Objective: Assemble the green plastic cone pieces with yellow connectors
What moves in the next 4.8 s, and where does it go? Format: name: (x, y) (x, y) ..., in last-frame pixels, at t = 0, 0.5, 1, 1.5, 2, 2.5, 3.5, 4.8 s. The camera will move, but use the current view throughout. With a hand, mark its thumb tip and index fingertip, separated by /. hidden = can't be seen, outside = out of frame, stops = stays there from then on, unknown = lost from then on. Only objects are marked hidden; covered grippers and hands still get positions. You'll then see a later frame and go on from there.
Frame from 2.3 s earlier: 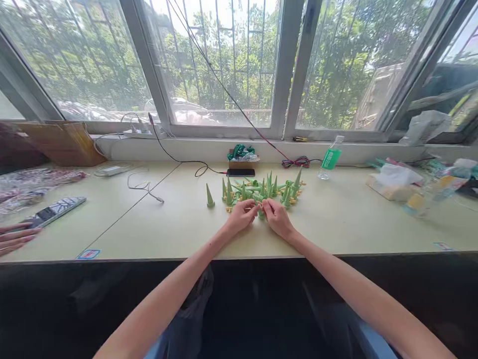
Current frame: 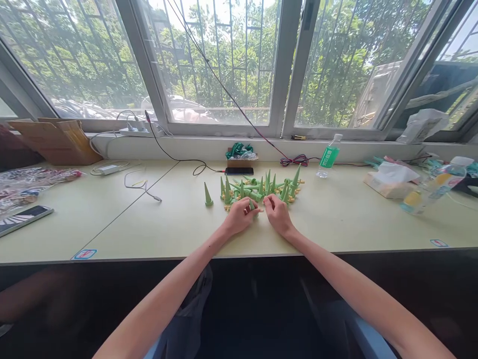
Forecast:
left hand: (260, 209)/(257, 212) (251, 203)/(249, 207) (255, 207)/(254, 210) (255, 208)/(253, 211) (255, 208)/(254, 211) (256, 204)/(255, 206) (253, 199)/(251, 201) (252, 201)/(252, 201)
right hand: (266, 198)/(265, 206) (257, 211)/(251, 209) (258, 210)/(257, 212) (260, 208)/(258, 210) (260, 205)/(256, 208) (267, 199)/(261, 196) (264, 200)/(262, 201) (257, 206)/(257, 210)

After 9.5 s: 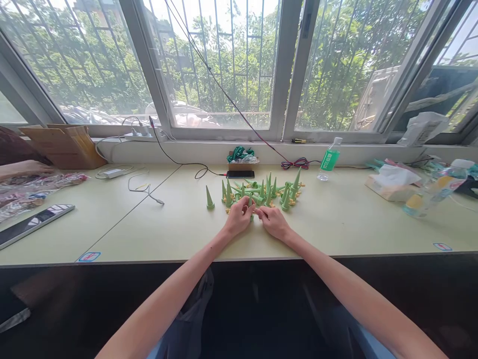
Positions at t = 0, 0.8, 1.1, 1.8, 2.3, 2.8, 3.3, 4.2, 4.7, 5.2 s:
green plastic cone: (210, 199) (210, 199) (210, 199) (210, 199) (210, 199) (210, 199) (209, 198) (230, 191) (241, 201) (239, 204)
left hand: (255, 205)/(254, 207) (254, 206)/(254, 209) (255, 206)/(254, 209) (256, 206)/(254, 209) (254, 203)/(253, 206) (244, 198)/(246, 197) (211, 190)/(203, 181) (237, 193)/(229, 204) (245, 205)/(237, 216) (242, 200)/(232, 214)
right hand: (257, 210)/(262, 221) (256, 213)/(258, 216) (257, 212)/(259, 218) (258, 211)/(260, 220) (257, 208)/(262, 217) (259, 208)/(262, 215) (260, 207)/(265, 216) (246, 214)/(244, 215) (248, 215)/(243, 210) (245, 218)/(243, 216)

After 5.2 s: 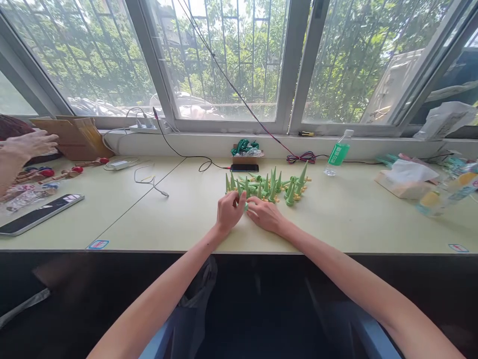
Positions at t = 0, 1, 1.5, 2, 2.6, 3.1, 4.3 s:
green plastic cone: (242, 197) (251, 207) stops
left hand: (245, 194)/(236, 207) (256, 204)/(247, 210) (246, 193)/(250, 199) (255, 203)/(252, 204) (254, 203)/(254, 204) (255, 205)/(254, 206) (254, 207)/(250, 210)
right hand: (248, 211)/(246, 210) (264, 211)/(261, 213) (262, 213)/(257, 211) (262, 214)/(261, 211) (264, 208)/(263, 206) stops

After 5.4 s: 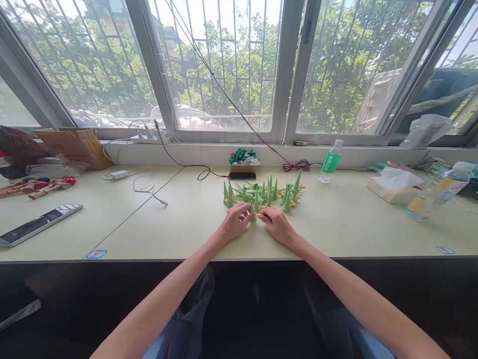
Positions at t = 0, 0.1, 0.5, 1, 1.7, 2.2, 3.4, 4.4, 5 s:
green plastic cone: (252, 214) (252, 214) (256, 207) (257, 211) (257, 215) (258, 205) (256, 208) stops
left hand: (253, 214)/(250, 217) (254, 214)/(251, 217) (252, 208)/(253, 205) (254, 209)/(254, 206) (256, 216)/(256, 203) (246, 205)/(248, 221) (256, 213)/(259, 204) (258, 217)/(257, 207) (251, 207)/(251, 217)
right hand: (260, 215)/(259, 220) (260, 216)/(260, 221) (264, 210)/(264, 217) stops

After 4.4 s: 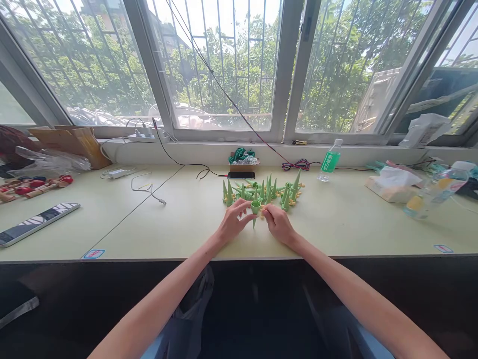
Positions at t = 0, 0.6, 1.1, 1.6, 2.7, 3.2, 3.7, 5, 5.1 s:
left hand: (257, 216)/(256, 207) (250, 207)/(250, 216) (252, 210)/(247, 223) (256, 215)/(261, 206) (257, 218)/(255, 209) (250, 208)/(250, 215) (246, 204)/(244, 220) (250, 205)/(252, 222) (251, 206)/(252, 222)
right hand: (264, 210)/(266, 219) (264, 210)/(263, 216) (262, 213)/(262, 220) (264, 210)/(266, 219) (263, 208)/(268, 218) (264, 207)/(261, 211) (259, 212)/(255, 214) (260, 210)/(259, 216) (260, 210)/(260, 216)

